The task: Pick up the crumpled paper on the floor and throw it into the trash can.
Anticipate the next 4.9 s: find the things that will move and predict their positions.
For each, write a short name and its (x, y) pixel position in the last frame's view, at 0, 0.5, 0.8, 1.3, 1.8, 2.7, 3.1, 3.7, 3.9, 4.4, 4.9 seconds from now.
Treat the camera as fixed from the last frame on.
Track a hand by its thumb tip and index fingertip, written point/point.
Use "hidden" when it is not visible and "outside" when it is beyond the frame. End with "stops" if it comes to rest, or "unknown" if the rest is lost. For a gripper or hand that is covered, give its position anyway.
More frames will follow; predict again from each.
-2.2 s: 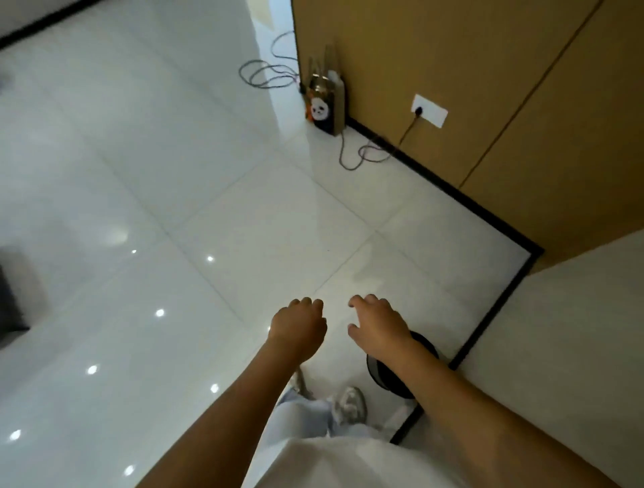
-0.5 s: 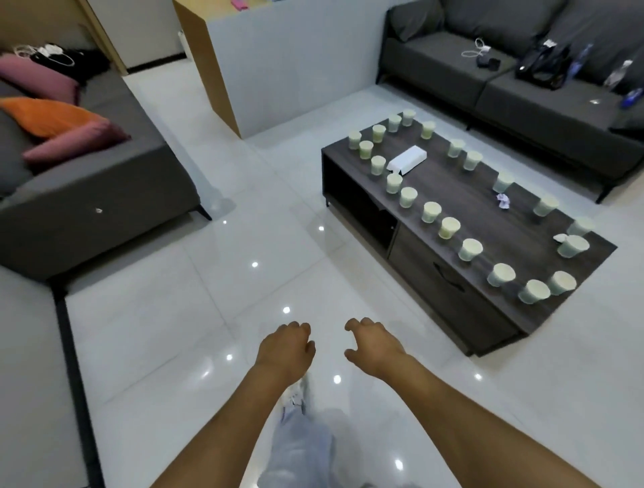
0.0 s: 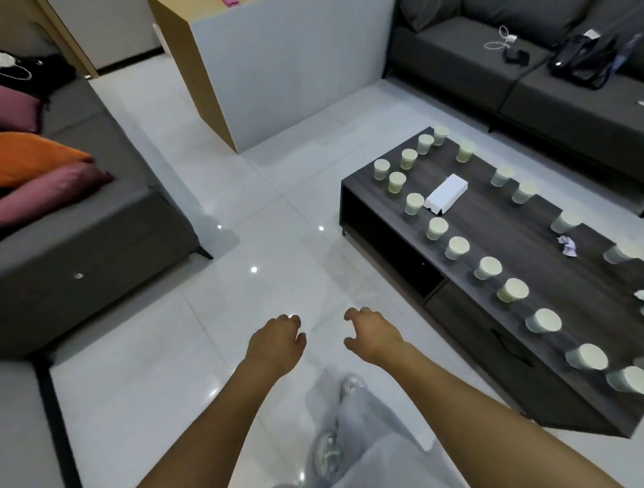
crumpled blue and white paper cup: hidden (418, 148) (418, 148) (418, 148) (418, 148) (418, 148) (418, 148) (418, 148) (418, 146) (428, 114) (428, 120)
left hand: (302, 327)/(296, 323) (304, 161)/(299, 164) (298, 114)/(295, 118) (323, 61)/(321, 65) (374, 23)/(373, 29) (439, 18)/(438, 24) (431, 58)/(430, 63) (419, 120)/(418, 123) (419, 124)/(418, 127) (431, 113)/(432, 116) (430, 120)/(432, 121)
right hand: (348, 336)/(347, 313) (332, 175)/(335, 167) (322, 130)/(326, 126) (339, 82)/(345, 83) (385, 45)/(392, 48) (447, 42)/(454, 48) (441, 81)/(448, 87) (414, 143)/(423, 146) (415, 145)/(421, 147) (424, 113)/(433, 115) (425, 142)/(435, 146)

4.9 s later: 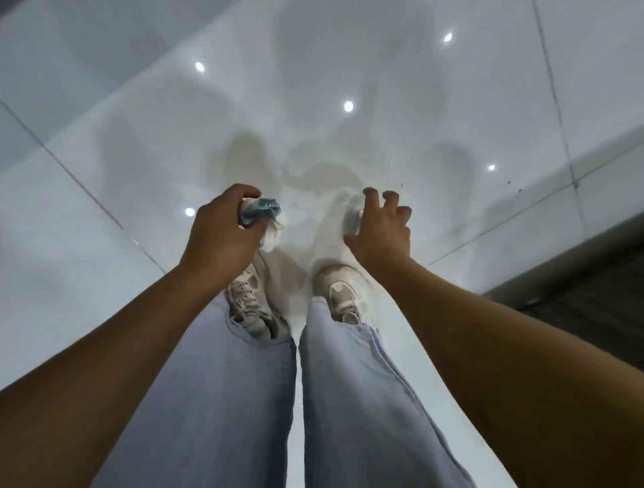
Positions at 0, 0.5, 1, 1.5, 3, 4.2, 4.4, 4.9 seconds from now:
crumpled blue and white paper cup: (262, 219) (254, 215) (290, 208) hidden hidden hidden hidden hidden
crumpled blue and white paper cup: (353, 219) (356, 235) (351, 236) outside hidden hidden hidden outside
left hand: (266, 215)/(261, 193) (258, 215)/(257, 198) (294, 211)/(296, 190) unknown
right hand: (349, 235)/(368, 192) (346, 244)/(365, 219) (355, 250)/(361, 216) unknown

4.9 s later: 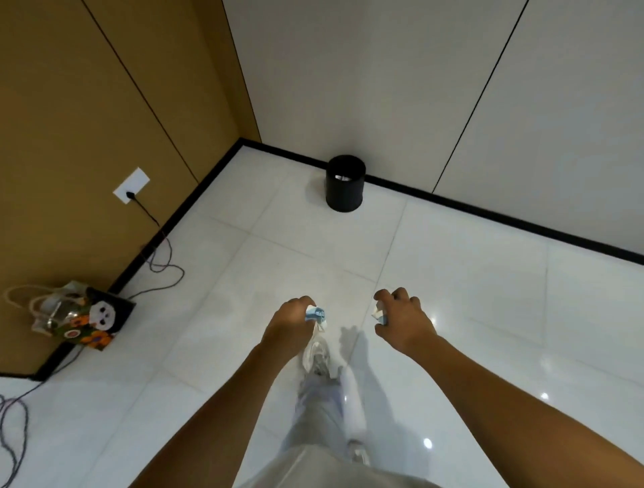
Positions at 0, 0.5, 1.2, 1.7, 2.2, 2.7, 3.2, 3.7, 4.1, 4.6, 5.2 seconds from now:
crumpled blue and white paper cup: (316, 316) (313, 163) (339, 108) (347, 127) hidden hidden hidden hidden hidden hidden hidden
crumpled blue and white paper cup: (379, 315) (362, 171) (361, 120) (356, 135) (347, 123) hidden hidden hidden hidden hidden hidden
left hand: (309, 317)/(312, 312) (314, 158)/(313, 158) (337, 105)/(338, 106) (347, 126)/(346, 127) (331, 127)/(332, 128) (345, 118)/(348, 121) (364, 169)/(370, 177) (310, 328)/(318, 335) outside outside unknown
right hand: (379, 322)/(377, 295) (361, 177)/(363, 161) (358, 121)/(364, 115) (350, 135)/(358, 132) (342, 125)/(352, 119) (356, 128)/(369, 127) (353, 195)/(373, 201) (259, 358)/(269, 388) outside outside unknown

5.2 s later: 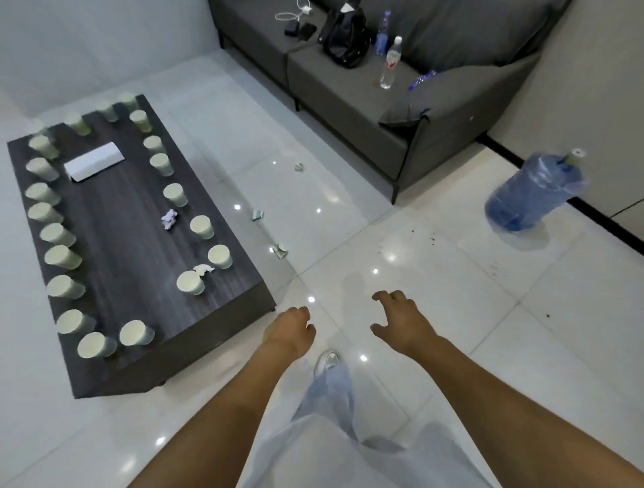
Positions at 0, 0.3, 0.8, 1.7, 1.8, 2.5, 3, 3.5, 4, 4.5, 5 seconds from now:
crumpled green and white paper cup: (279, 251) (279, 251) (279, 251) (279, 251) (279, 251) (279, 251) (284, 250) (280, 230) (266, 237) (263, 239) (269, 211)
crumpled blue and white paper cup: (258, 214) (258, 214) (258, 214) (258, 214) (258, 214) (258, 214) (258, 214) (258, 214) (258, 214) (257, 218) (263, 192)
left hand: (310, 321)/(305, 316) (316, 227)/(311, 228) (302, 156)/(297, 162) (276, 159)/(274, 168) (281, 170)/(280, 178) (287, 248)/(285, 252) (286, 253)/(283, 257) (283, 228)/(272, 230) (272, 234)/(264, 240) (268, 236)/(259, 243) (275, 202)/(265, 217)
right hand: (373, 323)/(376, 294) (378, 232)/(379, 212) (355, 128)/(349, 118) (289, 116)/(275, 119) (285, 128)/(272, 132) (286, 231)/(273, 237) (287, 245)/(276, 250) (281, 227)/(270, 230) (263, 214)/(250, 214) (263, 215)/(254, 220) (268, 189)/(257, 197)

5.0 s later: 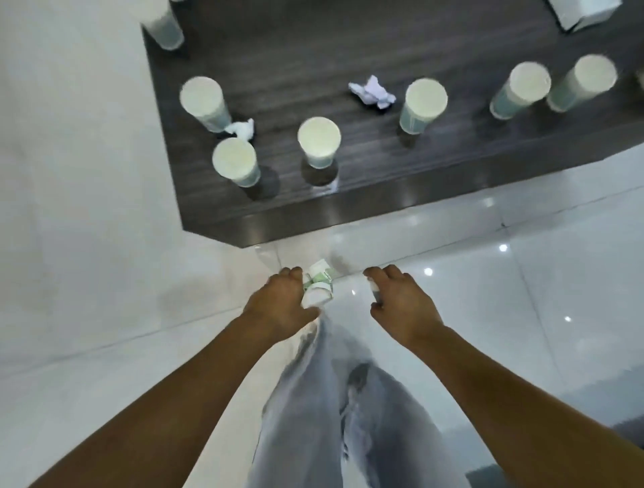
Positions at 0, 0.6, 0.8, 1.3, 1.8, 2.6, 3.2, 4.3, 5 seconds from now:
crumpled green and white paper cup: (317, 284) outside outside outside outside outside outside outside hidden
crumpled blue and white paper cup: (373, 287) outside outside outside outside outside outside hidden hidden
left hand: (322, 303)/(303, 272) outside outside outside outside outside outside outside outside
right hand: (376, 300)/(365, 268) outside outside outside outside outside outside outside outside

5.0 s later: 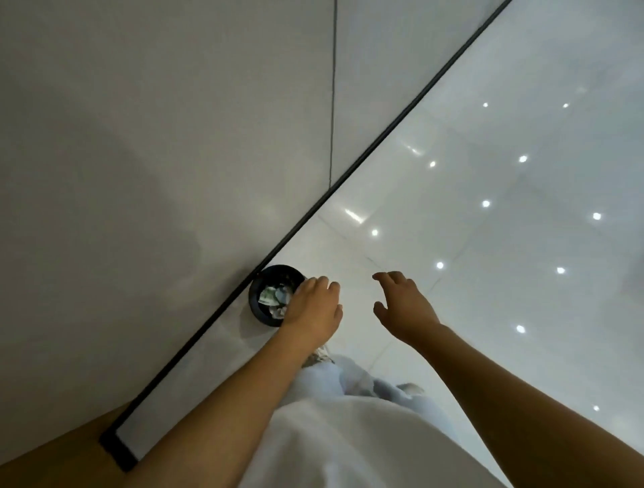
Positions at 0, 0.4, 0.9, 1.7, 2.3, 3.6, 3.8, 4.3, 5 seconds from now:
left hand: (341, 298)/(334, 285) (602, 380)/(584, 355) outside outside outside outside outside outside outside
right hand: (379, 300)/(375, 271) (630, 417)/(634, 380) outside outside outside outside outside outside outside

